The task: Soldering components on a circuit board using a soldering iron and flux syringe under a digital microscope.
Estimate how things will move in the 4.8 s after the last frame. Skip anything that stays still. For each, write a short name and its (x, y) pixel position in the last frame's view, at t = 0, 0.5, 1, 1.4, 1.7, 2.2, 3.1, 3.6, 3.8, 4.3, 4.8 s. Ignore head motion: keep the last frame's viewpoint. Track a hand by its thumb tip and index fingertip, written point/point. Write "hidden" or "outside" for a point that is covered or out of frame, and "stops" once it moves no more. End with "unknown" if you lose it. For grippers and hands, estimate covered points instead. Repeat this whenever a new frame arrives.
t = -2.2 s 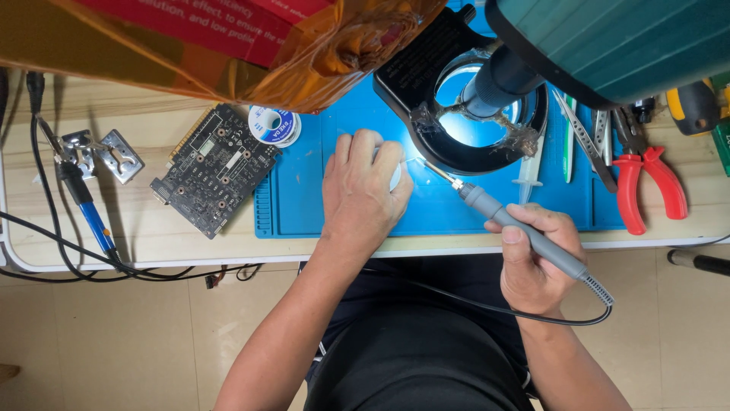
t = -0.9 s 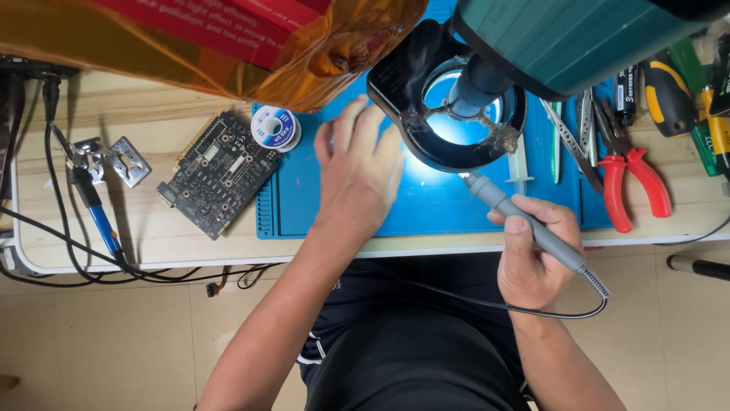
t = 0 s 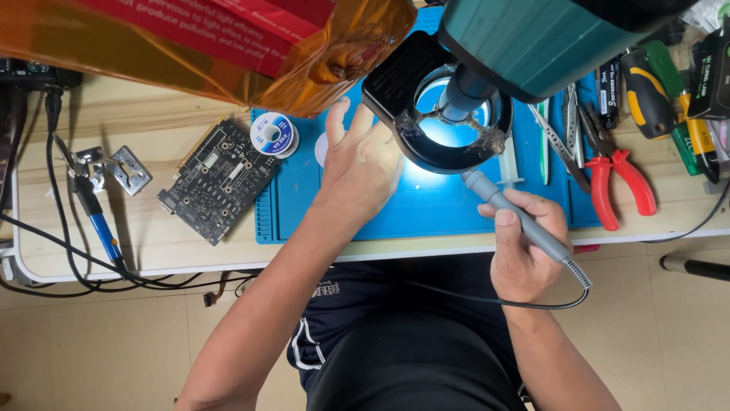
gray soldering iron: (511, 210) (506, 212) (495, 209) stops
left hand: (392, 141)/(394, 149) (392, 143)/(403, 136) (396, 145)/(394, 150) (397, 148)/(397, 148) (393, 145)/(395, 151) (391, 144)/(394, 153) (391, 142)/(390, 158) stops
right hand: (508, 207)/(508, 194) (499, 211)/(502, 194) (496, 211)/(495, 196) stops

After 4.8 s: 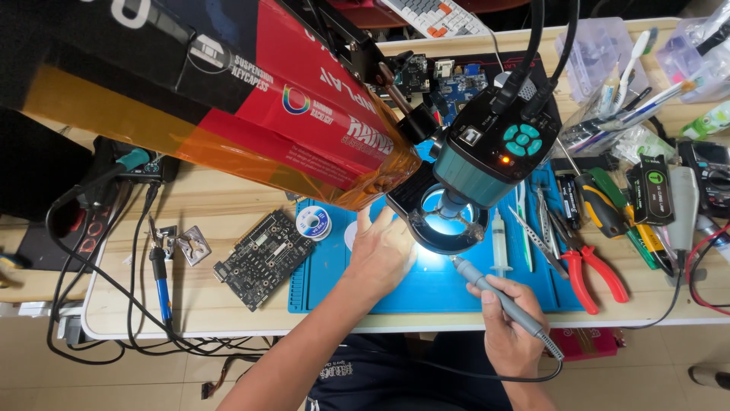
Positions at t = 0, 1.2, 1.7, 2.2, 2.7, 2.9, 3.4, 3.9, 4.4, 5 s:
gray soldering iron: (487, 288) (489, 288) (505, 280) (518, 275) (517, 276) stops
white plastic spool: (351, 235) (351, 235) (351, 235) (351, 235) (351, 235) (351, 235) (351, 235) (346, 243) (260, 197) (266, 198)
left hand: (404, 233)/(403, 245) (406, 236)/(405, 242) (404, 241)/(395, 241) (382, 224)/(375, 235) (412, 240)/(406, 240) (411, 249)/(405, 228) (378, 259)/(362, 213) (361, 253)/(344, 227) (269, 209)/(254, 182) (329, 223)/(303, 206)
right hand: (487, 291)/(487, 280) (488, 292)/(490, 280) (501, 280)/(503, 267) (516, 278)/(519, 265) (515, 281)/(518, 267) (514, 281)/(518, 267) (512, 283)/(517, 268) (511, 290)/(525, 270) stops

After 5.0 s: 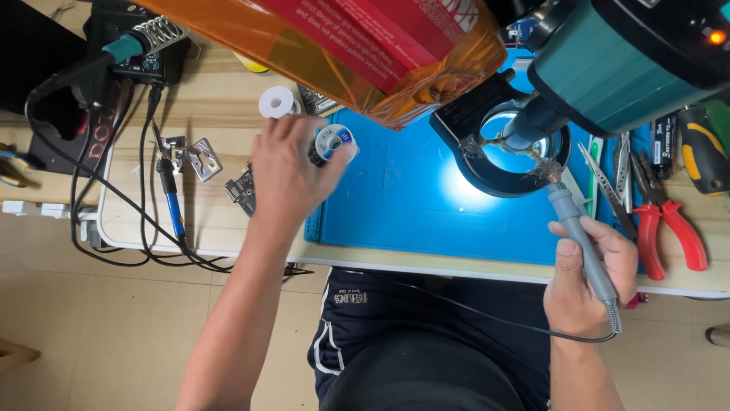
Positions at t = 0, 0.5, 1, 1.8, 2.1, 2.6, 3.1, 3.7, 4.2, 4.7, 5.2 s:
gray soldering iron: (574, 228) (576, 227) (576, 227) (580, 227) (580, 227) (577, 228) (614, 230) (615, 239) (626, 231) (627, 215) (632, 214)
blue-labeled solder wire spool: (334, 143) (329, 122) (271, 91) (275, 100) stops
left hand: (355, 146)/(325, 122) (339, 130)/(322, 111) (287, 100)/(267, 85) (397, 113)/(398, 119) (375, 92)/(375, 97) (355, 61)/(354, 62) (443, 157)/(435, 162) (468, 146)/(465, 121) (421, 117)/(406, 68) (375, 130)/(363, 95) (400, 154)/(396, 88)
right hand: (567, 245)/(586, 223) (568, 246)/(589, 223) (569, 247)/(589, 224) (572, 246)/(591, 224) (571, 247)/(591, 225) (569, 247)/(589, 225) (603, 256)/(627, 236) (605, 251)/(626, 234) (597, 248)/(621, 220) (583, 219)/(612, 202) (592, 218)/(615, 202)

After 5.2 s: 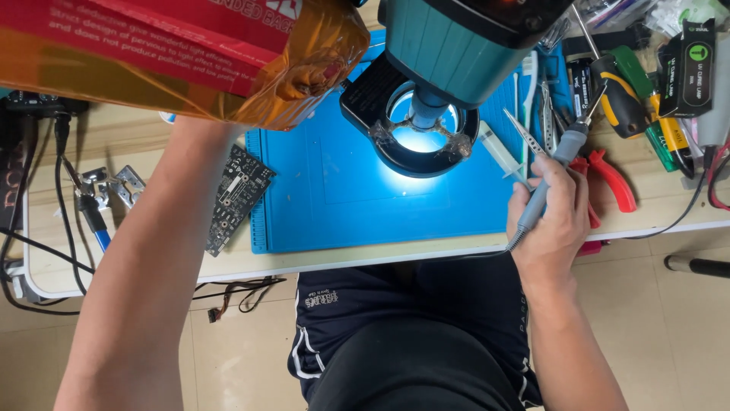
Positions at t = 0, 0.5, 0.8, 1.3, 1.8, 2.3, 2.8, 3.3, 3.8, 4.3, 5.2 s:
gray soldering iron: (555, 169) (561, 172) (563, 172) (564, 173) (570, 174) (503, 189) (489, 194) (481, 196) (440, 198) (456, 176) (487, 146)
black graphics card circuit board: hidden (371, 163) (383, 171) (356, 161) (356, 161) (356, 161) (356, 161) (356, 161) (351, 164) (370, 145) (406, 129)
left hand: (331, 146)/(313, 79) (366, 198)/(362, 135) (383, 221)/(397, 123) (430, 182)/(422, 125) (435, 171)/(428, 166) (434, 204)/(439, 199) (434, 212)/(437, 203) (407, 217)/(413, 216) (331, 200)/(335, 200) (355, 186)/(360, 184) (382, 179)/(383, 182)
right hand: (522, 179)/(538, 159) (526, 181)/(542, 161) (523, 181)/(540, 162) (521, 182)/(542, 160) (528, 184)/(548, 165) (469, 205)/(481, 194) (458, 206)/(469, 203) (450, 209)/(463, 200) (411, 207)/(430, 174) (447, 173)/(464, 154) (461, 166)/(472, 136)

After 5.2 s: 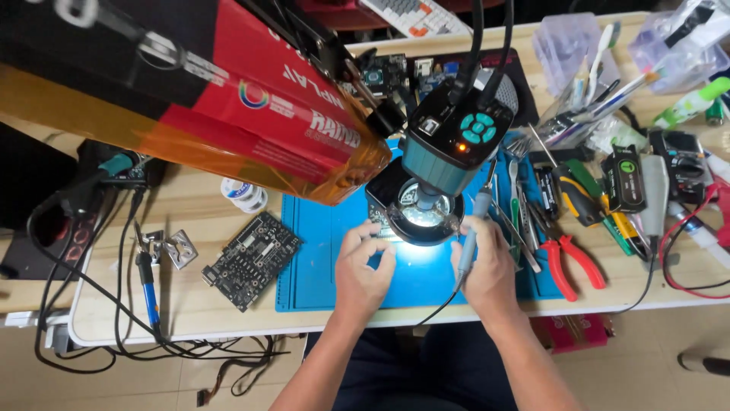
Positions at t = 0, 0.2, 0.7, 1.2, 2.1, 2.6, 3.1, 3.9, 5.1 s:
gray soldering iron: (474, 228) (476, 225) (477, 228) (478, 230) (476, 229) (473, 231) (462, 241) (458, 245) (461, 260)
black graphics card circuit board: (411, 212) (410, 210) (414, 212) (413, 212) (409, 209) (407, 211) (405, 209) (404, 209) (395, 211)
left hand: (391, 251)/(391, 254) (390, 251)/(392, 253) (392, 250)/(396, 256) (393, 252)/(396, 259) (378, 239)/(382, 242) (374, 241)/(378, 242) (376, 238)/(381, 240) (386, 244)/(391, 249) (418, 260)/(417, 260)
right hand: (455, 243)/(462, 220) (454, 243)/(462, 219) (460, 246)/(466, 219) (460, 249)/(467, 221) (456, 249)/(466, 222) (454, 250)/(466, 227) (444, 253)/(459, 229) (439, 256)/(454, 235) (436, 260)/(445, 247)

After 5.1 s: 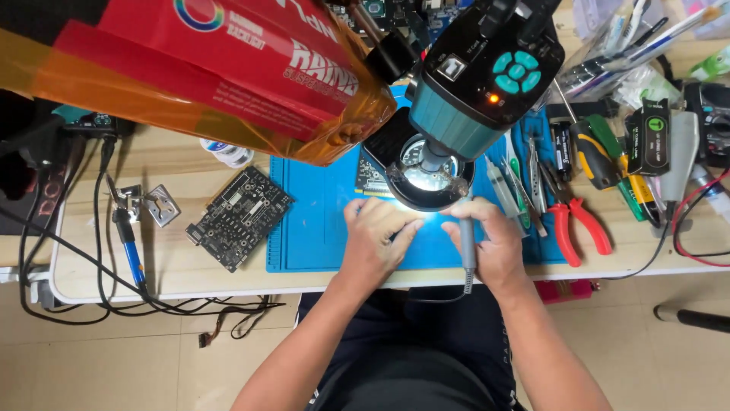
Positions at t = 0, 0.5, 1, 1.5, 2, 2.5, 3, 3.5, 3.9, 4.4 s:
black graphics card circuit board: (399, 170) (399, 170) (399, 170) (399, 170) (399, 170) (403, 168) (410, 168) (411, 166) (412, 165) (417, 170)
left hand: (420, 222)/(420, 222) (424, 223)/(426, 221) (426, 226)/(427, 222) (425, 228)/(424, 225) (399, 217)/(400, 214) (399, 202)/(373, 148) (398, 209)/(384, 144) (401, 204)/(385, 142) (402, 200)/(388, 142) (413, 208)/(402, 145)

